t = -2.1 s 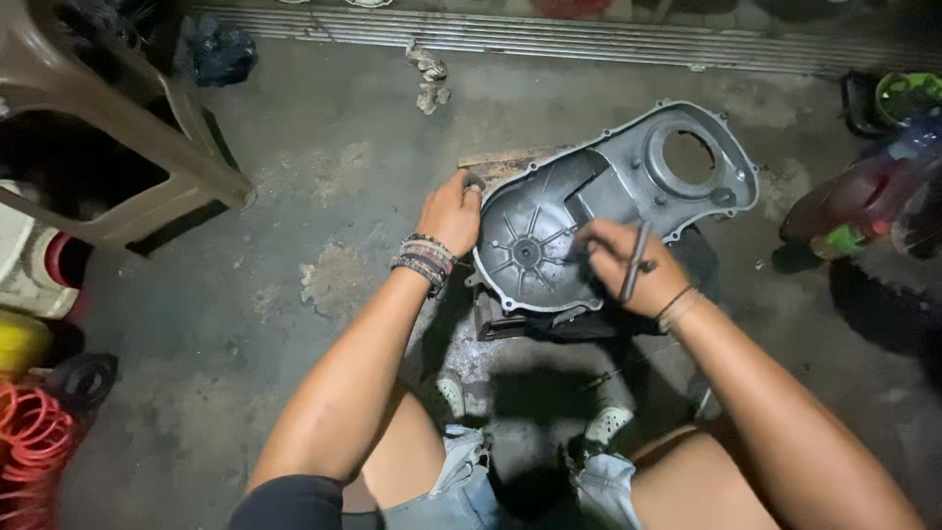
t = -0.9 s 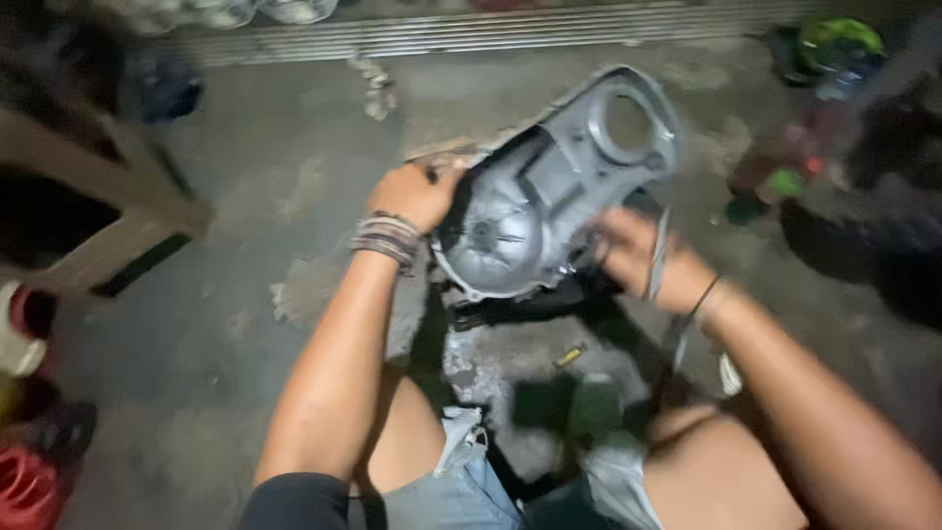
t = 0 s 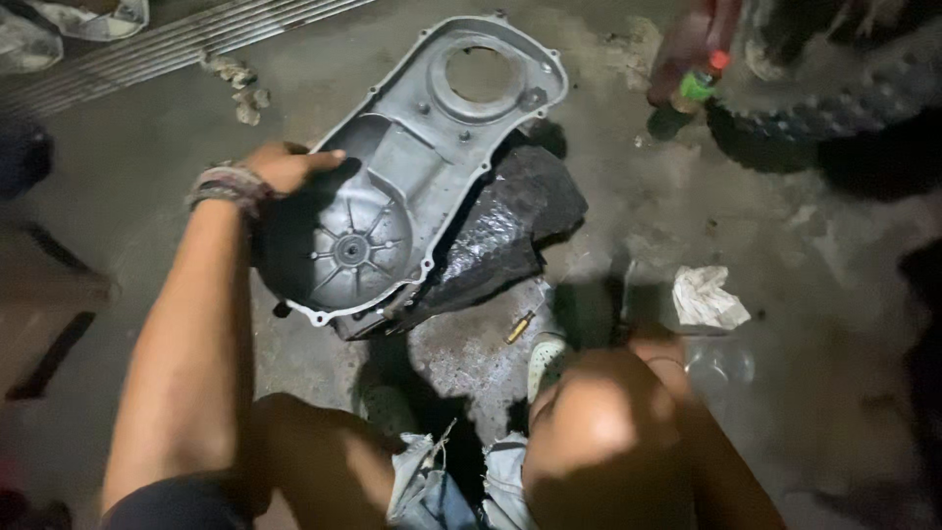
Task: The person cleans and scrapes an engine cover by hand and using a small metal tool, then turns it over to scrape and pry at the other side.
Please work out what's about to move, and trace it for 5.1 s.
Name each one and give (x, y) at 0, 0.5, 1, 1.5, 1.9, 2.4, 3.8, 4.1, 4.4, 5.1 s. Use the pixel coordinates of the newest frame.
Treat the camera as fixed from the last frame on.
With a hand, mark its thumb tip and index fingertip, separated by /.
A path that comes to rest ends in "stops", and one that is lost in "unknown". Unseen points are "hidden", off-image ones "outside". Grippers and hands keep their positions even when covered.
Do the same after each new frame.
silver engine cover: (409, 174) (422, 184) (413, 136) (421, 111) (408, 118) (401, 115) (400, 120) (407, 121) (400, 108) (393, 128)
wire brush with red handle: hidden (602, 281) (566, 190) (475, 175) (496, 168) (460, 203) (475, 177) (485, 160) (474, 133) (435, 231)
left hand: (345, 153)/(312, 156) (355, 158)/(325, 177) (331, 146)/(292, 155) (340, 177)/(289, 172) (333, 163)/(290, 162) (349, 167)/(305, 159) (347, 166)/(301, 159) (353, 166)/(306, 159) (349, 161)/(302, 153) (344, 158)/(297, 155)
right hand: (657, 461)/(667, 471) (613, 297)/(627, 317) (611, 220)/(606, 190) (538, 170)/(492, 154) (504, 169)/(550, 129) (479, 189)/(523, 149) (494, 162)/(531, 117) (507, 156)/(534, 118) (487, 144)/(539, 101) (452, 218)/(509, 198)

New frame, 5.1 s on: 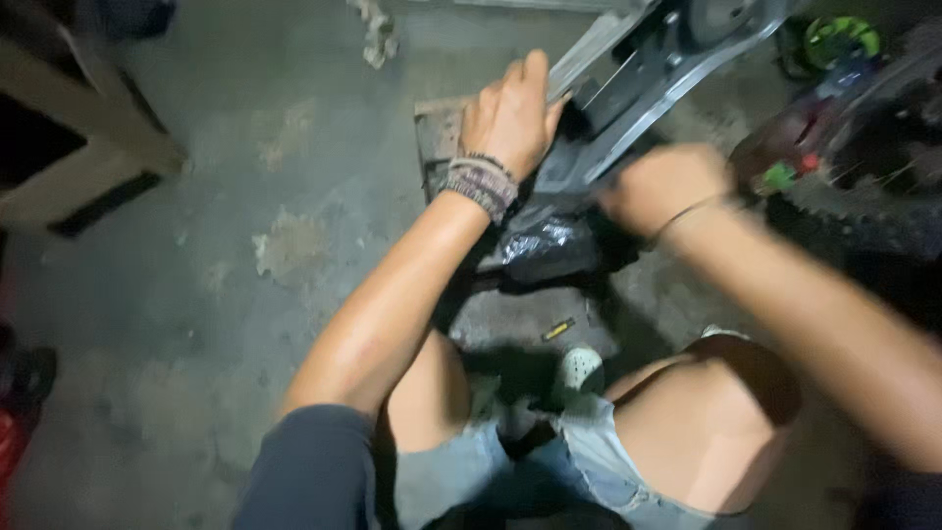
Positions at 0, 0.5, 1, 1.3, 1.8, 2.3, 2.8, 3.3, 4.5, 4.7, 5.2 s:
silver engine cover: (626, 88) (626, 87) (626, 92) (608, 98) (640, 102) (628, 94) (605, 103) (606, 110) (604, 110) (627, 101) (620, 90)
wire brush with red handle: (592, 191) (619, 173) (588, 184) (560, 210) (580, 207) (567, 216) (515, 238) (530, 242) (571, 220) (543, 240) (643, 174)
left hand: (562, 99)/(533, 80) (559, 97)/(526, 85) (570, 94)/(529, 83) (558, 97)/(519, 89) (567, 108)/(528, 95) (552, 106)/(512, 95) (544, 103)/(501, 96) (536, 100)/(489, 102) (541, 105)/(495, 101) (548, 112)/(503, 102) (554, 115)/(511, 103)
right hand: (619, 184)/(669, 186) (628, 191)/(664, 198) (626, 237)/(594, 191) (597, 254)/(568, 208) (610, 266)/(573, 210) (596, 275)/(550, 219) (549, 290)/(526, 226) (533, 287)/(529, 232) (586, 296)/(569, 222) (570, 299)/(542, 234) (681, 268)/(648, 198)

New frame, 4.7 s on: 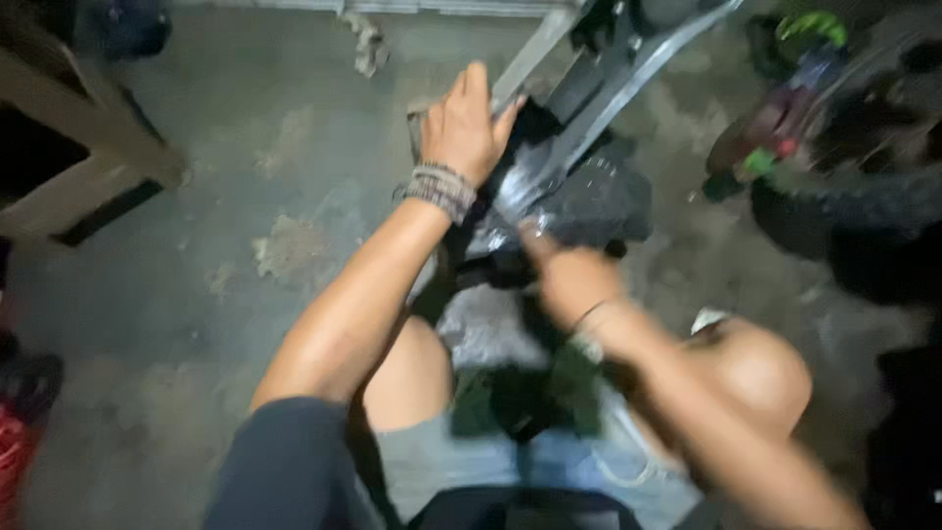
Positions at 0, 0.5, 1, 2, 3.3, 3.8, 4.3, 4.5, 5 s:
silver engine cover: (589, 85) (582, 76) (579, 75) (582, 72) (580, 63) (565, 70) (551, 76) (544, 75) (542, 96)
wire brush with red handle: (523, 224) (611, 154) (590, 176) (570, 189) (615, 150) (591, 179) (598, 184) (603, 177) (558, 177)
left hand: (517, 100)/(475, 94) (523, 103)/(483, 95) (530, 97)/(490, 89) (536, 95)/(498, 87) (532, 90)/(498, 77) (517, 79)/(485, 66) (502, 56)/(468, 45) (497, 52)/(464, 52) (482, 62)/(456, 68)
right hand: (552, 278)/(521, 219) (654, 240)/(618, 177) (630, 249)/(592, 199) (640, 235)/(592, 192) (658, 177)/(659, 165) (643, 234)/(603, 186) (654, 226)/(610, 187) (670, 219)/(619, 186) (614, 220)/(582, 175)

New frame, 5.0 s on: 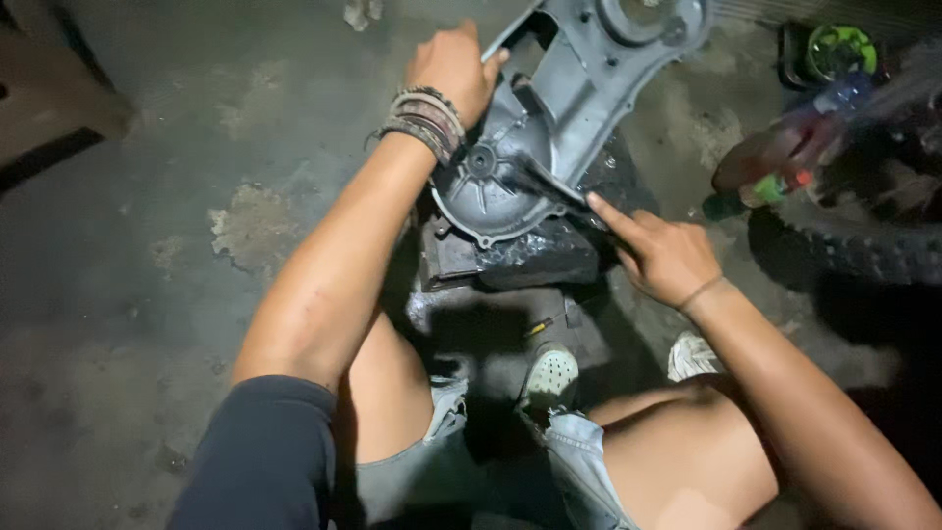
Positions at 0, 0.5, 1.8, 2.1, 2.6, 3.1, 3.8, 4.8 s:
silver engine cover: (567, 103) (545, 108) (548, 105) (547, 108) (549, 118) (545, 132) (541, 122) (523, 110)
wire brush with red handle: (571, 197) (660, 191) (581, 203) (588, 202) (563, 187) (562, 202) (553, 200) (501, 122)
left hand: (503, 54)/(470, 55) (480, 59)/(453, 60) (467, 72)/(447, 74) (471, 71)/(450, 71) (474, 82)/(457, 72) (470, 82)/(454, 79) (488, 63)/(457, 70) (440, 83)/(423, 85)
right hand: (626, 254)/(598, 200) (675, 248)/(661, 193) (632, 258)/(603, 210) (635, 252)/(603, 201) (620, 235)/(585, 185) (609, 238)/(580, 189) (620, 253)/(572, 197) (548, 198)/(515, 142)

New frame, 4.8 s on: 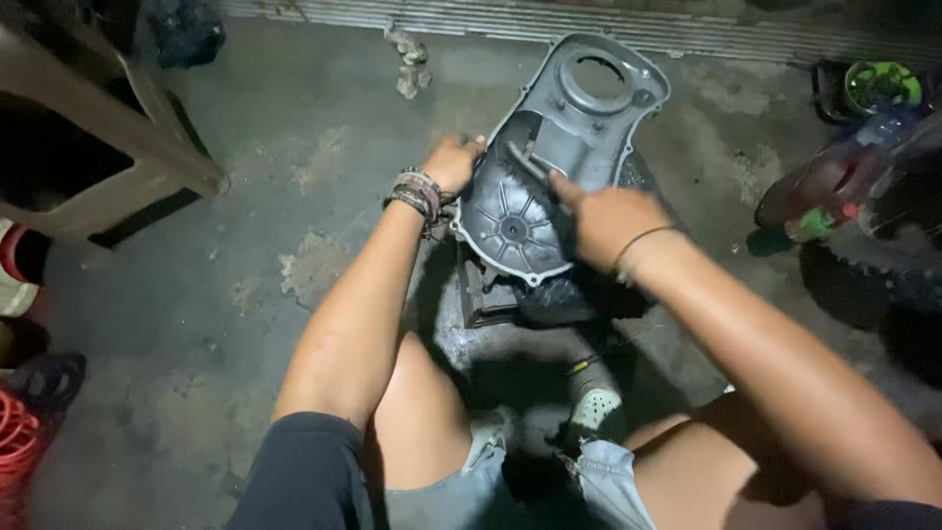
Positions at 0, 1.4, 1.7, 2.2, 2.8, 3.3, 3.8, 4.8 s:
silver engine cover: (559, 162) (551, 174) (554, 180) (558, 171) (565, 191) (563, 184) (560, 164) (543, 162)
wire brush with red handle: (539, 174) (543, 81) (544, 99) (581, 64) (530, 110) (496, 80) (576, 55) (545, 105)
left hand: (484, 143)/(469, 144) (481, 196)/(485, 203) (482, 196)/(484, 203) (483, 200)/(481, 202) (498, 201)/(488, 209) (498, 206)/(499, 209) (485, 210)/(485, 212) (477, 205)/(461, 206)
right hand: (584, 238)/(551, 190) (531, 93)/(560, 90) (551, 88)/(571, 92) (609, 66)/(624, 68) (535, 85)/(541, 98) (482, 95)/(497, 94) (603, 36)/(624, 51) (581, 96)/(593, 102)

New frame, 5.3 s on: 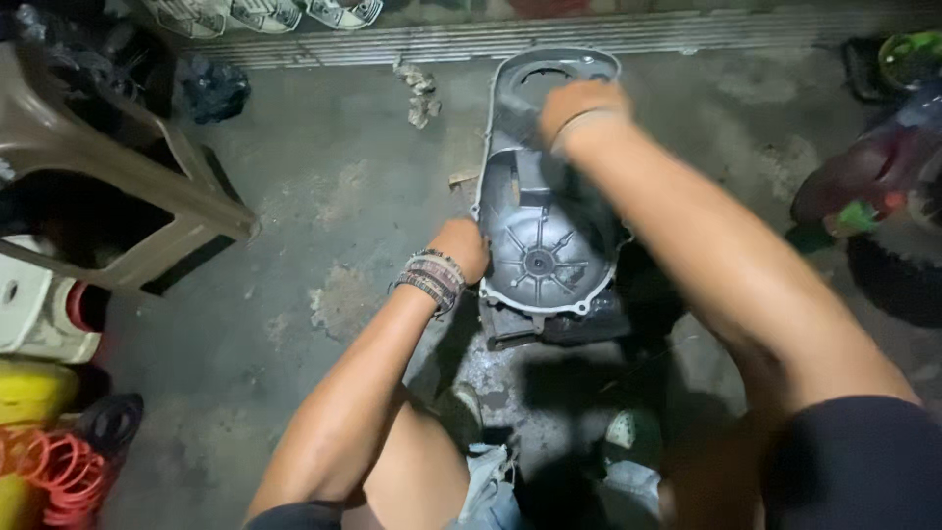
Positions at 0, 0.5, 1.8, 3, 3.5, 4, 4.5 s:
wire brush with red handle: (537, 118) (524, 153) (510, 212) (570, 356) (587, 349) (658, 335) (734, 335)
left hand: (486, 242)/(473, 241) (493, 240)/(479, 250) (475, 295)/(472, 282) (506, 227)/(490, 223) (502, 245)/(490, 244) (504, 246)/(493, 250) (487, 238)/(481, 250)
right hand: (561, 129)/(561, 131) (544, 141)/(551, 141) (553, 234)/(534, 225) (644, 362)/(595, 349) (642, 355)/(629, 334) (697, 345)/(690, 330) (783, 372)/(784, 351)

